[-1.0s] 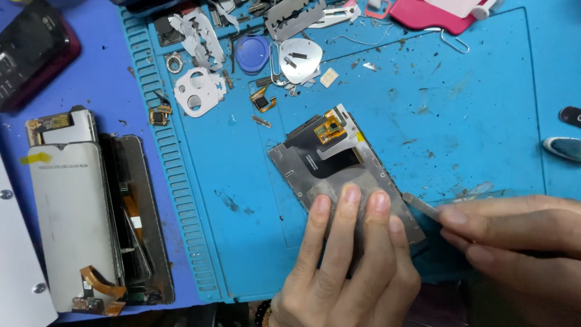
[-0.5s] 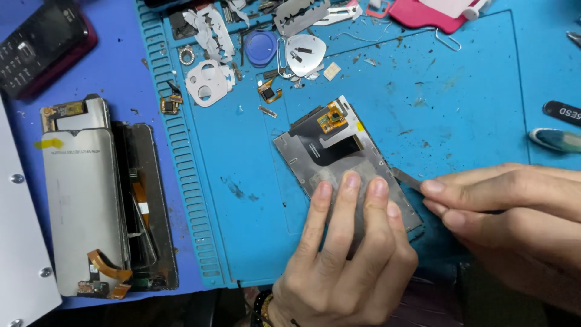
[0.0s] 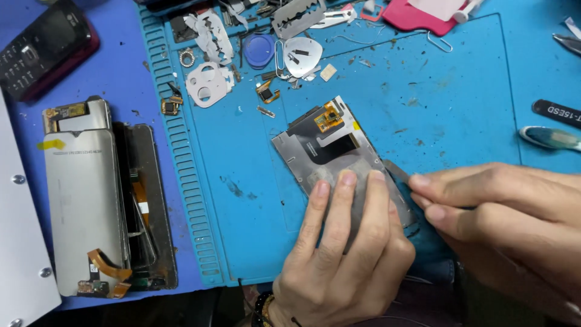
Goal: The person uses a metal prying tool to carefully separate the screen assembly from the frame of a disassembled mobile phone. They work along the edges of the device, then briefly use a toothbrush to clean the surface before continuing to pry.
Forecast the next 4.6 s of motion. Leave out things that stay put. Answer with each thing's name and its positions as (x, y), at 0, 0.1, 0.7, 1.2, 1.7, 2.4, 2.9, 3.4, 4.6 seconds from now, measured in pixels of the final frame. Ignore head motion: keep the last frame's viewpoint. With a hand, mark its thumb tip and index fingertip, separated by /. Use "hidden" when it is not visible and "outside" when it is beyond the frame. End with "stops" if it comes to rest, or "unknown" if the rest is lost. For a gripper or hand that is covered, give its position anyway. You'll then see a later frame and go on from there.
metal prying tool with flat blade: (399, 174) (417, 192) (398, 165) (430, 170) (433, 188) (436, 186) (432, 182) (431, 169) (425, 141)
phone screen assembly with black and orange flex cable: (343, 171) (346, 171) (345, 172) (348, 177) (375, 177) (383, 182) (377, 179) stops
left hand: (403, 214)/(394, 207) (403, 208)/(395, 207) (398, 210)/(391, 209) (400, 212)/(396, 212) (424, 225)/(422, 212) (428, 225)/(420, 225) stops
right hand: (455, 267)/(428, 227) (451, 262)/(438, 234) (435, 234)/(425, 219) (466, 230)/(466, 206) (446, 224)/(461, 228) (454, 247)/(449, 233) (464, 241)/(450, 228) (462, 236)/(445, 213) (452, 212)/(441, 192)

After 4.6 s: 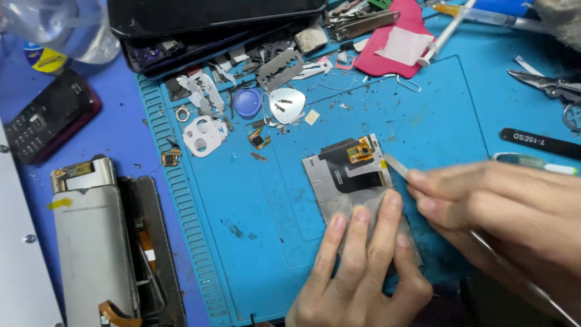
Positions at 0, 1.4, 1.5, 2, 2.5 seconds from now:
metal prying tool with flat blade: (399, 168) (425, 190) (408, 174) (403, 172) (403, 179)
right hand: (431, 231)/(419, 214) (467, 251)/(455, 234) (445, 218)/(439, 214) (426, 209)/(436, 212) (443, 240)/(430, 227)

